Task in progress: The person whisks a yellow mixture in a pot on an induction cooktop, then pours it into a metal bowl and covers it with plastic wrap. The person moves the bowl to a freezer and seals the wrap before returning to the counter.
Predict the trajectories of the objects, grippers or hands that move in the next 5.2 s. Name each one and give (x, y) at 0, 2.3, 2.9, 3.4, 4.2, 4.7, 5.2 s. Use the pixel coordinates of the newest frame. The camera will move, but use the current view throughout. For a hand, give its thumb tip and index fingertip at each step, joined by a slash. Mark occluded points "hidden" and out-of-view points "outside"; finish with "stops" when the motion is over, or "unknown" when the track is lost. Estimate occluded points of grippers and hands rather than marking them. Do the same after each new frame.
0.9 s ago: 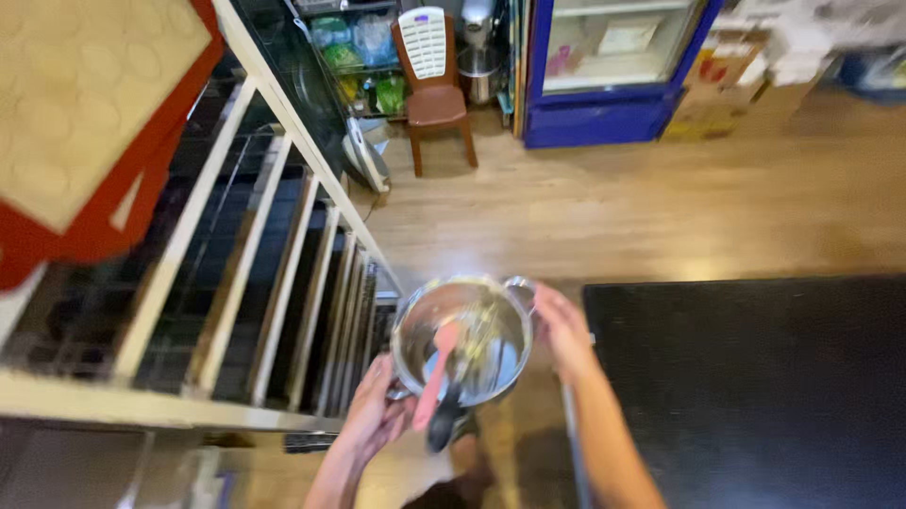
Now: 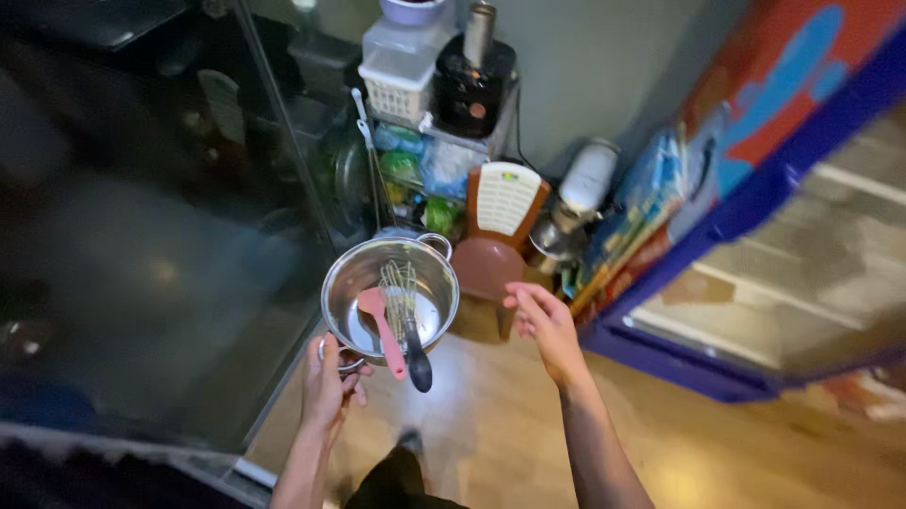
steel pot with whisk and pink spatula: (391, 298) (454, 334) outside outside outside outside outside
glass door with metal knob: (134, 226) (134, 226) (282, 364) (275, 415) (300, 499) outside outside
left hand: (331, 337)/(345, 340) (422, 449)/(431, 425) outside outside outside outside outside
right hand: (525, 294)/(514, 289) (455, 50)/(450, 50) outside outside outside outside outside

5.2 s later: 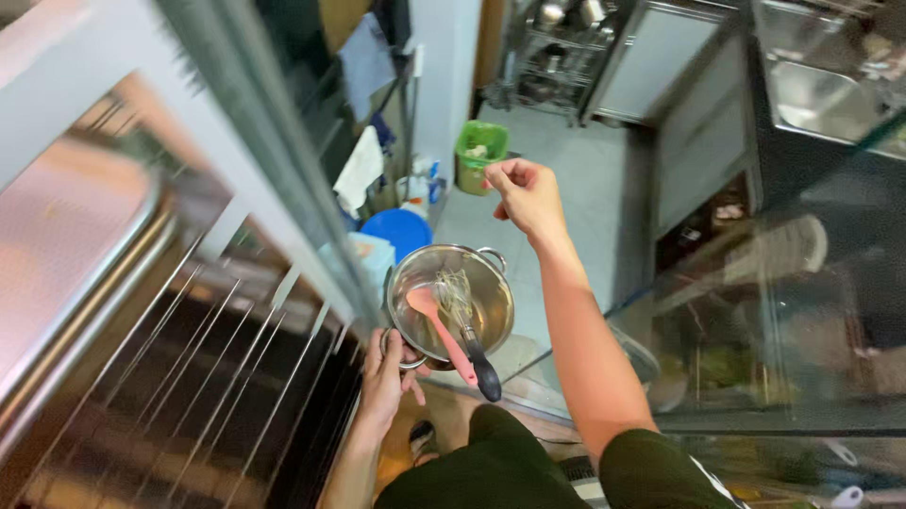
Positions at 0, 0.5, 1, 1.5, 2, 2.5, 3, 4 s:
steel pot with whisk and pink spatula: (449, 303) (455, 276) (462, 239) (523, 241) (586, 308) (638, 303) (565, 188) (565, 188)
left hand: (392, 336)/(404, 345) (392, 317)/(403, 324) (402, 266)/(410, 272) (467, 233)/(470, 247) (561, 250)/(550, 266) (586, 202)/(575, 216) (442, 124)/(432, 126) outside
right hand: (492, 171)/(489, 181) (529, 164)/(522, 169) (524, 237)/(513, 249) (570, 253)/(551, 260) (619, 372)/(601, 373) (674, 374)/(647, 369) (505, 250)/(494, 247) outside

